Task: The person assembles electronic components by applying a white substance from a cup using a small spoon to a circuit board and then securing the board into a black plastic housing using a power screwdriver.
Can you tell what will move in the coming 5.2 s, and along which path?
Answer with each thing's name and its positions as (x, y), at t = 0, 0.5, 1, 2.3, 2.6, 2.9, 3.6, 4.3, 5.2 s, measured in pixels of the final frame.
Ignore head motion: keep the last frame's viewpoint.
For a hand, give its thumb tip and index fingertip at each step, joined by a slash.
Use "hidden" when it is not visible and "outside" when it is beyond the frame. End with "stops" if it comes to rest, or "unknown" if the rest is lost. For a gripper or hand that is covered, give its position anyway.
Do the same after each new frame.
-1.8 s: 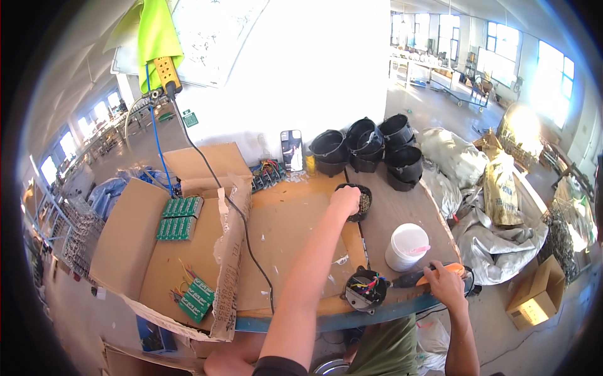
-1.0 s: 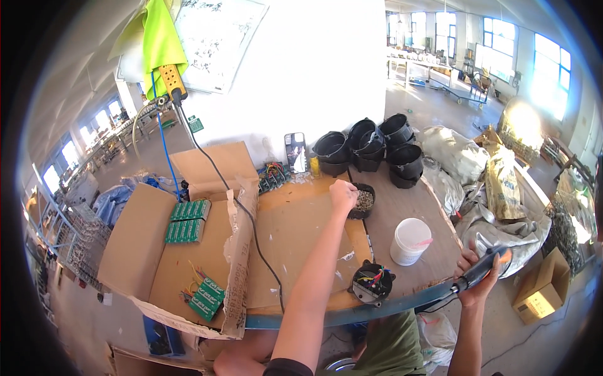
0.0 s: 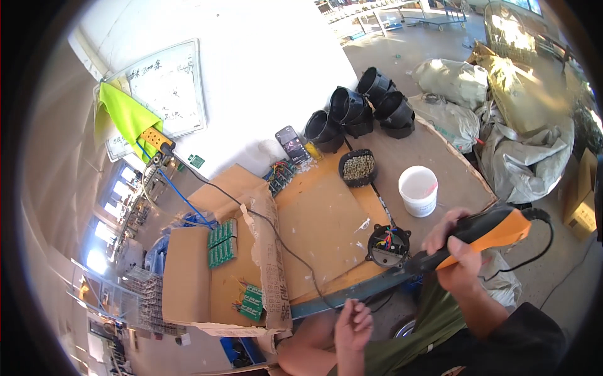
orange and black power screwdriver: (476, 235) (473, 252) (476, 258) (489, 226) (477, 222) (460, 230) (451, 230) (440, 240) (429, 229)
small metal screw: hidden (385, 293) (385, 293) (408, 241) (401, 239) hidden hidden hidden hidden
left hand: (344, 302)/(352, 301) (367, 299)/(374, 289) (367, 296)/(375, 291) (383, 278)/(356, 222) (397, 279)/(374, 230) (403, 280)/(378, 237) (405, 274)/(383, 239) (401, 274)/(384, 244) (399, 269)/(382, 245)
right hand: (453, 244)/(452, 215) (456, 258)/(451, 236) (471, 263)/(464, 242) (515, 218)/(508, 192) (483, 223)/(478, 200) (434, 238)/(441, 217) (412, 240)/(418, 218) (399, 244)/(400, 227) (391, 241)/(388, 223)

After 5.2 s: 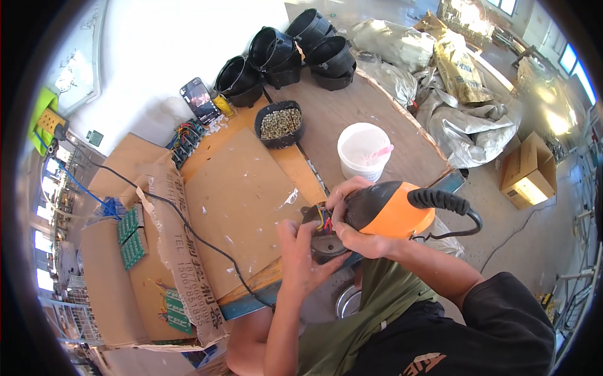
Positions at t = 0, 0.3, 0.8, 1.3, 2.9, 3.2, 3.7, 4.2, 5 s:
orange and black power screwdriver: (388, 210) (380, 208) (465, 231) (446, 261) (454, 239) (430, 254) (410, 249) (388, 229) (435, 209)
round black housing with wires: (325, 231) (325, 237) (322, 243) (322, 243) (332, 230) (334, 233) (333, 238) (328, 238) (339, 230)
left hand: (342, 253)/(319, 225) (343, 252)/(319, 224) (279, 268)/(273, 260) (304, 276)/(310, 268) (350, 255)/(294, 211) (353, 258)/(299, 221) (356, 254)/(311, 214) (355, 250)/(309, 210) (351, 248)/(302, 209)
right hand: (335, 226)/(330, 203) (334, 229)/(327, 205) (417, 245)/(424, 203) (410, 276)/(410, 235) (400, 253)/(411, 222) (368, 259)/(380, 236) (347, 249)/(355, 230) (339, 236)/(344, 217) (371, 225)/(377, 197)

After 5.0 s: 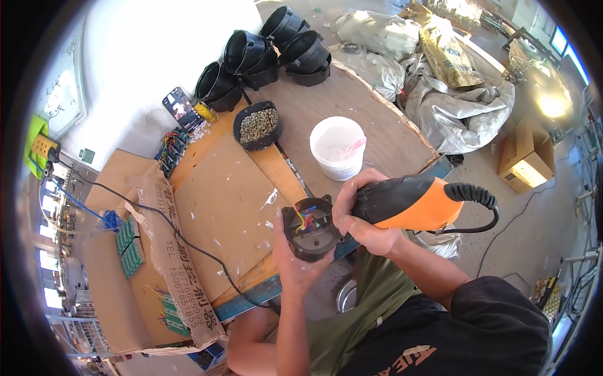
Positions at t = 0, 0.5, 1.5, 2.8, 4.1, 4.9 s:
orange and black power screwdriver: (405, 203) (396, 205) (441, 212) (381, 186) stops
round black housing with wires: (312, 228) (309, 229) outside hidden hidden hidden
green circuit board with metal bar and wires: hidden hidden hidden (178, 297) (215, 337) (287, 297)
left hand: (334, 244)/(280, 209) (334, 246)/(279, 209) outside (191, 303)/(168, 297) (182, 333)/(182, 315) (261, 299)/(261, 296)
right hand: (343, 222)/(346, 193) (338, 221)/(341, 194) (467, 170)/(435, 164) (163, 294)/(168, 284) (187, 329)/(205, 342) (280, 281)/(282, 293)

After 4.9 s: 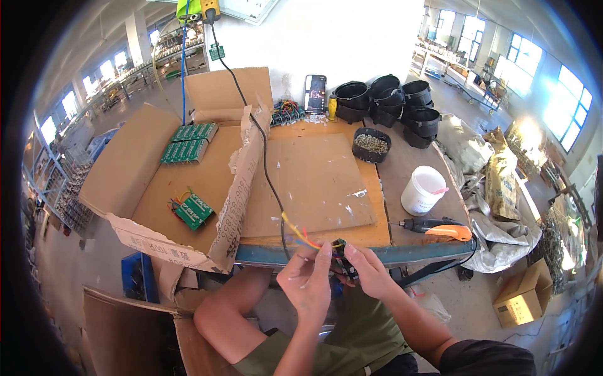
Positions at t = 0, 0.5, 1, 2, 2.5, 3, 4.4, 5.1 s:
green circuit board with metal bar and wires: (344, 262) (337, 248) (346, 274) (350, 274) (377, 193) (407, 199) (413, 208) (382, 202)
small pink spoon: (439, 192) (439, 192) (439, 192) (439, 192) (431, 188) hidden (431, 204) (427, 191)
left hand: (325, 249)/(325, 247) (327, 275)/(322, 276) (344, 288)/(319, 253) (362, 279)/(366, 269) (402, 208)/(387, 184) (428, 212)/(412, 180) (426, 220)/(420, 187) (403, 215)/(394, 188)
right hand: (347, 246)/(333, 261) (332, 254)/(330, 257) (339, 269)/(326, 268) (436, 220)/(448, 202) (432, 188)/(437, 186) (441, 190)/(439, 192) (451, 205)/(446, 207) (458, 198)/(452, 196)

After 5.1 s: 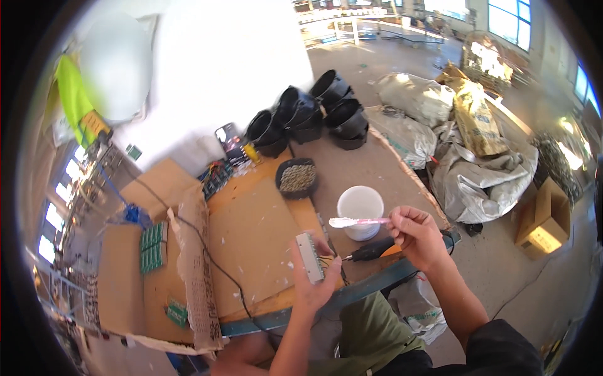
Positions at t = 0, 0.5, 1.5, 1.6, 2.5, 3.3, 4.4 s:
green circuit board with metal bar and wires: (310, 258) (305, 289) (309, 290) (311, 290) (303, 298) (296, 294) (308, 280)
small pink spoon: (358, 222) (317, 262) (331, 279) (332, 275) (329, 287) (323, 289) (334, 264)
left hand: (339, 259)/(317, 237) (327, 285)/(305, 263) (324, 284)/(298, 261) (323, 284)/(296, 260) (311, 293)/(291, 267) (314, 295)/(286, 266) (327, 277)/(301, 248)
right hand: (398, 216)/(390, 215) (351, 251)/(345, 247) (363, 262)/(356, 259) (364, 260)/(355, 258) (357, 264)/(349, 264) (352, 273)/(346, 272) (364, 253)/(356, 254)

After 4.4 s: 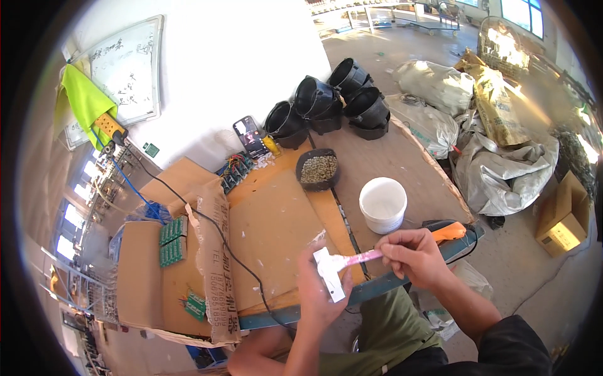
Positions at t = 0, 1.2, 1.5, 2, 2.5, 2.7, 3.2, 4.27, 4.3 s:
green circuit board with metal bar and wires: (329, 274) (323, 270) (330, 239) (357, 224) (354, 226) (353, 225) (340, 239) (306, 285) (306, 285)
small pink spoon: (355, 259) (383, 250) (402, 183) (380, 194) (387, 194) (380, 203) (390, 192) (355, 281) (355, 281)
left hand: (349, 272)/(321, 243) (362, 277)/(327, 243) (372, 242)/(337, 219) (389, 227)/(357, 206) (385, 225)/(352, 207) (387, 224)/(352, 206) (376, 233)/(339, 216) (336, 274)/(282, 270) (337, 275)/(282, 270)
right hand: (386, 248)/(378, 249) (415, 235)/(407, 235) (431, 178)/(428, 176) (389, 185)/(386, 181) (407, 190)/(403, 189) (398, 193)/(395, 192) (426, 194)/(420, 194) (385, 273)/(379, 270) (385, 274)/(380, 270)

